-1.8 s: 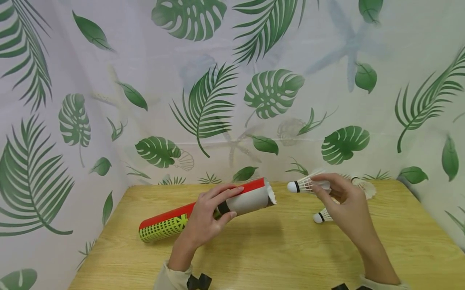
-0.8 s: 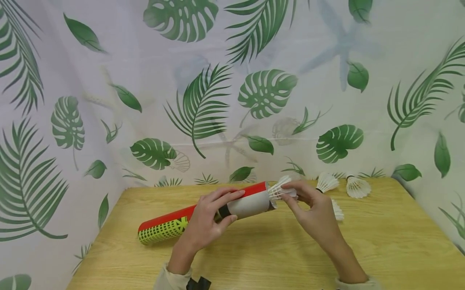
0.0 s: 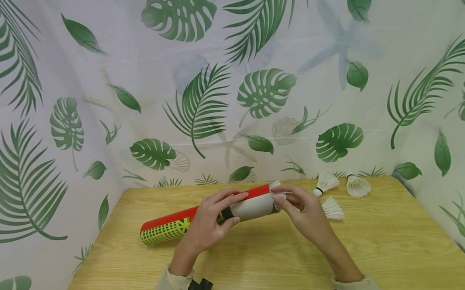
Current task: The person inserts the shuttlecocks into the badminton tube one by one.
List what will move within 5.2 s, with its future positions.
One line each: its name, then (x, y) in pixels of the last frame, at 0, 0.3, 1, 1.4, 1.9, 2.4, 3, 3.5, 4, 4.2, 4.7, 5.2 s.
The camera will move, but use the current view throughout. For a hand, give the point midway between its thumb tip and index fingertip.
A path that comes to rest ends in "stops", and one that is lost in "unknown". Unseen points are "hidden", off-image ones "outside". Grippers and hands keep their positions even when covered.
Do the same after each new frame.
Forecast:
white feather shuttlecock: (331, 209) (331, 209) (331, 209) (331, 209) (331, 209) (331, 209) (323, 212) (321, 209) (324, 198) (324, 194) (323, 191) (314, 193)
right hand: (278, 191) (277, 192) (278, 191) (284, 186) (314, 184) (327, 193) (326, 198) (324, 197) (328, 189) (329, 186) (324, 184) (314, 185)

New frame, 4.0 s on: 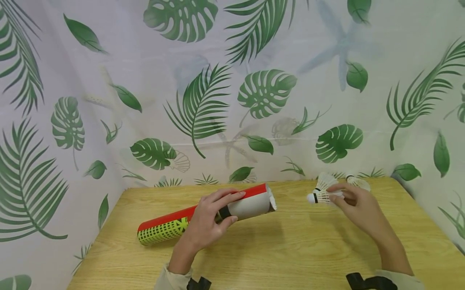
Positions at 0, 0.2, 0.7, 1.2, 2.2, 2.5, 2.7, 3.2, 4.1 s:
red badminton tube: (207, 215) (207, 215) (209, 216) (210, 216) (211, 217) (212, 217) (213, 218) stops
white feather shuttlecock: (323, 197) (323, 193) (321, 189) (311, 190) (290, 197) (290, 199) stops
right hand: (328, 189) (329, 187) (323, 185) (313, 185) (288, 196) (283, 198) stops

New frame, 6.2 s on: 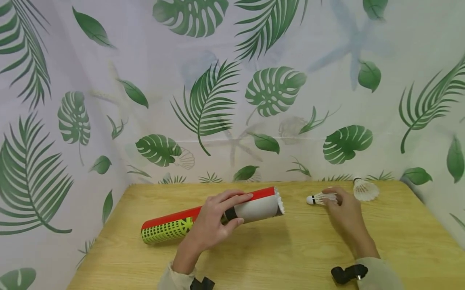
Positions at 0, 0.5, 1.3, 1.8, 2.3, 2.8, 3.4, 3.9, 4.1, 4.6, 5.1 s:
white feather shuttlecock: (322, 199) (318, 190) (299, 188) (287, 192) (283, 195) (284, 194) (282, 196) hidden hidden hidden hidden
right hand: (323, 190) (320, 184) (308, 184) (293, 189) (286, 191) (285, 192) (284, 192) (295, 183) (318, 175) (353, 172) (355, 176)

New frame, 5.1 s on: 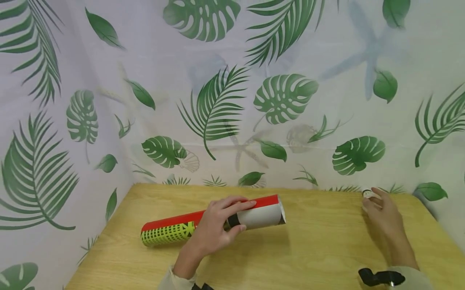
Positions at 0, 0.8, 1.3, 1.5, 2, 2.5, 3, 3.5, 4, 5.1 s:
white feather shuttlecock: (371, 196) (366, 201) (356, 193) (354, 190) (343, 194) (318, 198) (300, 204) (293, 207) (291, 208) (292, 211)
right hand: (365, 188) (364, 193) (356, 187) (353, 185) (343, 186) (321, 192) (302, 199) (290, 202) stops

